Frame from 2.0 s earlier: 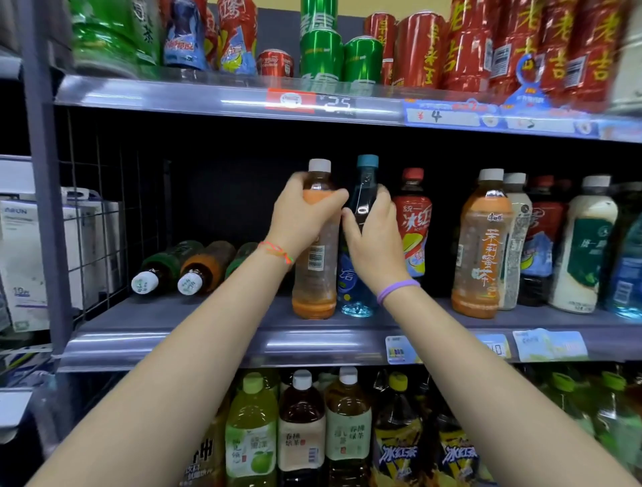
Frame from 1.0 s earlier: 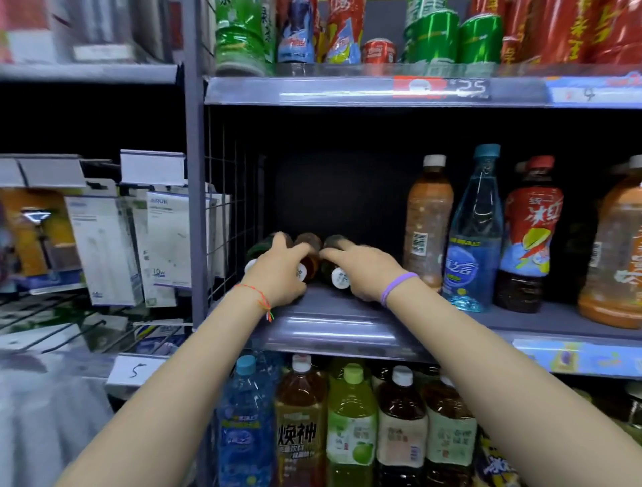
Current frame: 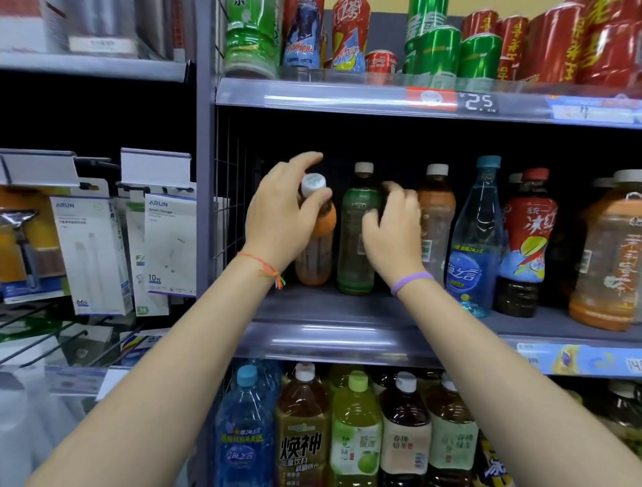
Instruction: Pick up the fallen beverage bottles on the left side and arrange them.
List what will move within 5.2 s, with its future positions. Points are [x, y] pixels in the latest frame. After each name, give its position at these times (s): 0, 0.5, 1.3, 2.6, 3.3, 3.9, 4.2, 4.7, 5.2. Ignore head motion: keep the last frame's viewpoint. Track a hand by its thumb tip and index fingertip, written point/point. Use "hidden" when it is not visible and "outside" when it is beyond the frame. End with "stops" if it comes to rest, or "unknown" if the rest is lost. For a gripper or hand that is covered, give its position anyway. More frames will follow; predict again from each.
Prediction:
orange-label tea bottle: [434, 227] [434, 227] [434, 227] [434, 227] [434, 227] [434, 227] [436, 215] [423, 227] [338, 233]
green-label jasmine tea bottle: [358, 231] [354, 209] [354, 209] [354, 209] [352, 232] [379, 225] stops
orange-label tea bottle: [316, 233] [318, 229] [329, 233] [307, 215] [307, 215] [307, 215] [301, 222] [321, 230] [287, 229]
green-label jasmine tea bottle: [268, 263] [268, 263] [280, 245] [284, 233] [284, 232] [341, 226] [357, 211] stops
left hand: [324, 192]/[318, 157] [318, 158]/[310, 141] [276, 238]/[274, 223] [309, 207]/[269, 175] [299, 262]/[273, 233] [325, 259]/[313, 248] [317, 237]/[271, 219] [333, 243]/[304, 231] [302, 244]/[261, 207]
right hand: [369, 210]/[383, 185] [300, 236]/[323, 211] [329, 226]/[353, 203] [316, 254]/[325, 248] [327, 250]/[363, 239] [356, 266]/[374, 250] [402, 243]/[406, 195] [404, 256]/[399, 228] [331, 258]/[365, 201]

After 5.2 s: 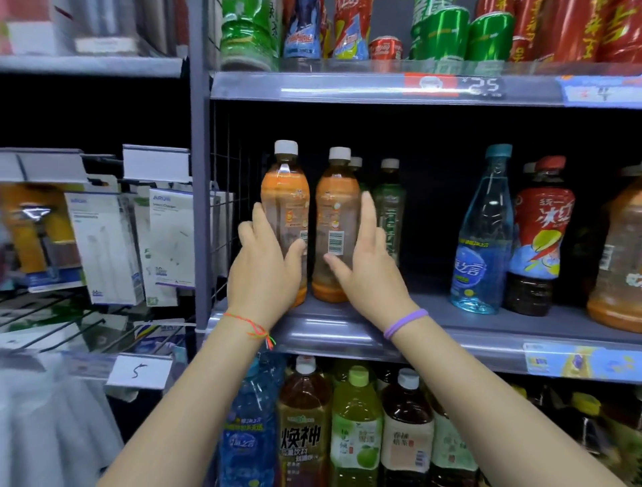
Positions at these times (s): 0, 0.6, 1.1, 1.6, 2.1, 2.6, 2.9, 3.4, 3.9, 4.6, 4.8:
orange-label tea bottle: [336, 226] [284, 223] stops
blue soda bottle: [485, 231] [485, 231] [484, 211] [452, 223] stops
orange-label tea bottle: [285, 223] [244, 229] stops
red-label iced tea bottle: [539, 235] [539, 235] [539, 235] [539, 235] [539, 235] [505, 233] [486, 232] stops
orange-label tea bottle: [620, 251] [620, 251] outside outside [399, 228] [366, 227] [351, 228] stops
white and green milk tea bottle: outside outside outside outside outside outside outside outside [589, 237] [563, 238] [587, 239]
orange-label tea bottle: hidden hidden hidden [621, 230] [621, 230] [621, 230] [621, 230] [621, 230] [621, 230] [641, 241] outside
left hand: [299, 238]/[260, 200] [347, 248]/[351, 234] [498, 260]/[497, 198] outside/[623, 216] [420, 219]/[377, 215] [388, 221]/[344, 207] [438, 226]/[431, 176] [629, 265]/[613, 227] [591, 264]/[565, 195] [576, 260]/[529, 220] [584, 249]/[558, 265]
right hand: [329, 251]/[364, 193] [363, 237]/[354, 233] [635, 248]/outside [630, 286]/[632, 247] [579, 228]/[587, 207] [482, 248]/[511, 239] [512, 238]/[514, 257] outside [637, 248]/outside [638, 243]/outside outside

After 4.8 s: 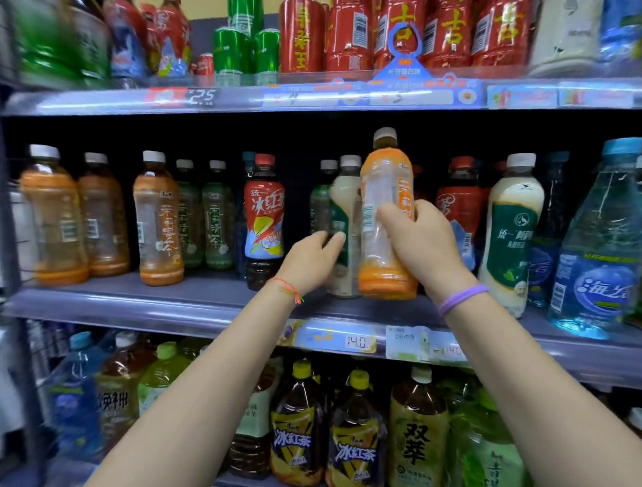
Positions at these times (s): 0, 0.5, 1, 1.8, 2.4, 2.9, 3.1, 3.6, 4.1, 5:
blue soda bottle: [244, 213] [244, 213] [244, 213] [244, 213] [244, 213] [247, 215] [204, 189] stops
green-label jasmine tea bottle: [218, 217] [218, 217] [218, 217] [218, 217] [218, 217] [218, 217] [218, 217] [218, 217] [227, 219] [411, 198]
green-label jasmine tea bottle: [190, 215] [190, 215] [190, 215] [190, 215] [190, 215] [190, 215] [190, 215] [190, 215] [196, 218] [340, 196]
red-label iced tea bottle: [264, 222] [264, 222] [264, 222] [264, 222] [173, 214] [169, 214] [215, 220] [292, 220] stops
orange-label tea bottle: [157, 220] [157, 206] [128, 209] [86, 214] stops
white and green milk tea bottle: [345, 227] [359, 227] stops
orange-label tea bottle: [387, 216] [234, 218] [168, 223] [118, 221] stops
left hand: [341, 236]/[331, 251] [192, 229]/[139, 187] [133, 238]/[99, 191] [216, 237]/[221, 217] [194, 224]/[144, 192] [192, 225]/[148, 190] [231, 226]/[208, 202] [195, 232]/[176, 213] [208, 218]/[198, 218] [371, 219]/[335, 186]
right hand: [377, 204]/[388, 219] [208, 222]/[229, 220] [143, 227]/[167, 222] [251, 219]/[285, 217] [256, 230]/[274, 216] [265, 229]/[299, 204] [261, 206]/[285, 185] [221, 218]/[229, 188] [195, 233]/[216, 227] [370, 232]/[405, 196]

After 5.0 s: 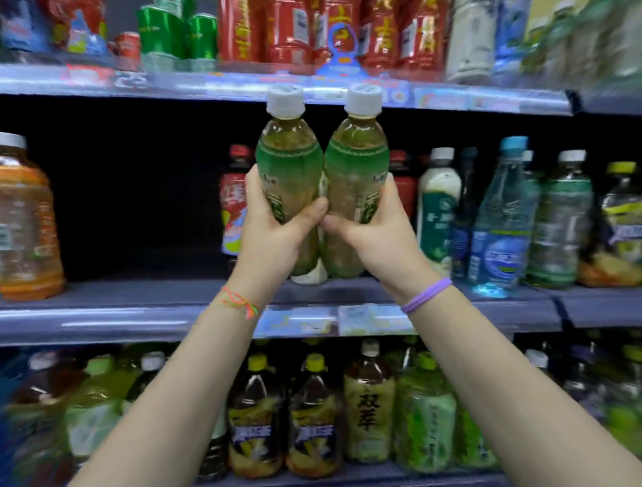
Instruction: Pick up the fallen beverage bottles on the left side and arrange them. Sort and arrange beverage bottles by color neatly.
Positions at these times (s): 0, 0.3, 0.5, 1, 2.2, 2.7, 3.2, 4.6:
blue soda bottle: [143, 179] [143, 179] [143, 179] [143, 179] [143, 179] [183, 198] hidden hidden
green-label jasmine tea bottle: [355, 186] [400, 215] [392, 220] [308, 206] stops
green-label jasmine tea bottle: [290, 186] [367, 216] stops
red-label iced tea bottle: [236, 211] [236, 211] [236, 211] [241, 214] [97, 214] stops
white and green milk tea bottle: [313, 269] [313, 269] [313, 269] [313, 269] [313, 269] [283, 211] [238, 213] [234, 209]
red-label iced tea bottle: [401, 186] [401, 186] [401, 186] [401, 186] [401, 186] [401, 186] [401, 186] [375, 214]
left hand: [321, 207]/[284, 176] [390, 216]/[355, 195] [382, 212]/[354, 204] [249, 225]/[203, 204] [222, 252]/[239, 226] [230, 226]/[227, 208] [239, 242]/[215, 217] [337, 238]/[337, 217]
right hand: [320, 218]/[350, 185] [389, 224]/[409, 203] [395, 225]/[421, 202] [331, 232]/[331, 198] [258, 227]/[264, 204] [275, 244]/[273, 224] [290, 215]/[283, 199] [365, 227]/[383, 224]

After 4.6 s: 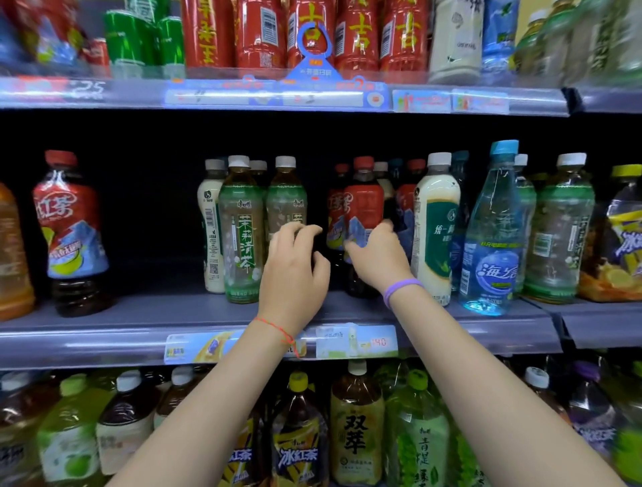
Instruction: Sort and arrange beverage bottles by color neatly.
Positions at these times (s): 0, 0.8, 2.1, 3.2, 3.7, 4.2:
red-label iced tea bottle: [362, 223] [272, 227] [105, 228] [96, 235] stops
red-label iced tea bottle: [338, 216] [342, 208] [156, 231] [141, 225] stops
white and green milk tea bottle: [435, 229] [435, 229] [435, 229] [435, 229] [428, 227] [354, 229]
left hand: [316, 252]/[317, 229] [297, 238]/[249, 206] [119, 232]/[59, 198] [305, 252]/[305, 233] [422, 271]/[403, 237] [373, 253]/[338, 237]
right hand: [349, 238]/[370, 234] [324, 224]/[353, 216] [134, 238]/[169, 239] [363, 253]/[370, 244] [411, 227]/[440, 191] [395, 252]/[394, 229]

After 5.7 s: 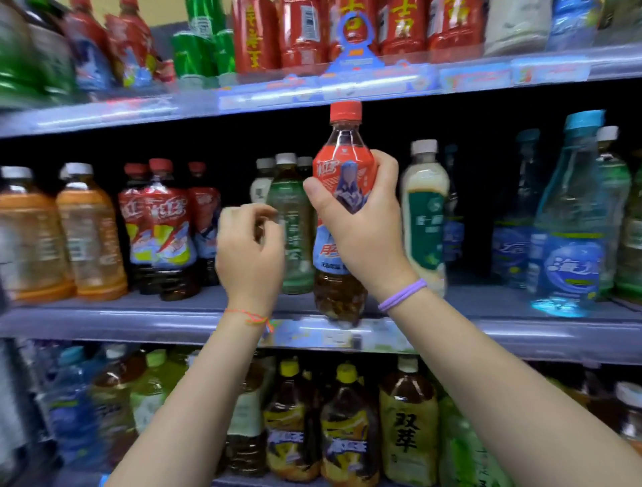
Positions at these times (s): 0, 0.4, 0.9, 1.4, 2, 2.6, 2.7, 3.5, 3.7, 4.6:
green-label jasmine tea bottle: [332, 218] [332, 218] [332, 218] [333, 223] [490, 191] outside outside outside outside outside
green-label jasmine tea bottle: [291, 226] [291, 226] [291, 226] [292, 221] [408, 182] [586, 206] [561, 211] [583, 208] [569, 220] [573, 221]
white and green milk tea bottle: [425, 217] [425, 217] [425, 217] [425, 217] [425, 217] [425, 217] [425, 217] [425, 217] [425, 217] [409, 221]
red-label iced tea bottle: [343, 213] [226, 227] [216, 230] stops
left hand: [260, 224]/[258, 210] [197, 248]/[141, 206] [190, 236]/[160, 204] [309, 229]/[272, 214] [437, 204]/[392, 181] [605, 218]/[542, 192] [582, 220]/[521, 199] [586, 222]/[554, 196] [574, 228]/[530, 194] [422, 219]/[395, 217]
right hand: [304, 186]/[345, 166] [197, 204]/[234, 196] [233, 231]/[241, 245] [314, 229]/[347, 223] [472, 191]/[493, 193] [628, 209]/outside [615, 211]/[626, 189] [637, 193]/outside [617, 204]/outside [453, 248]/[443, 245]

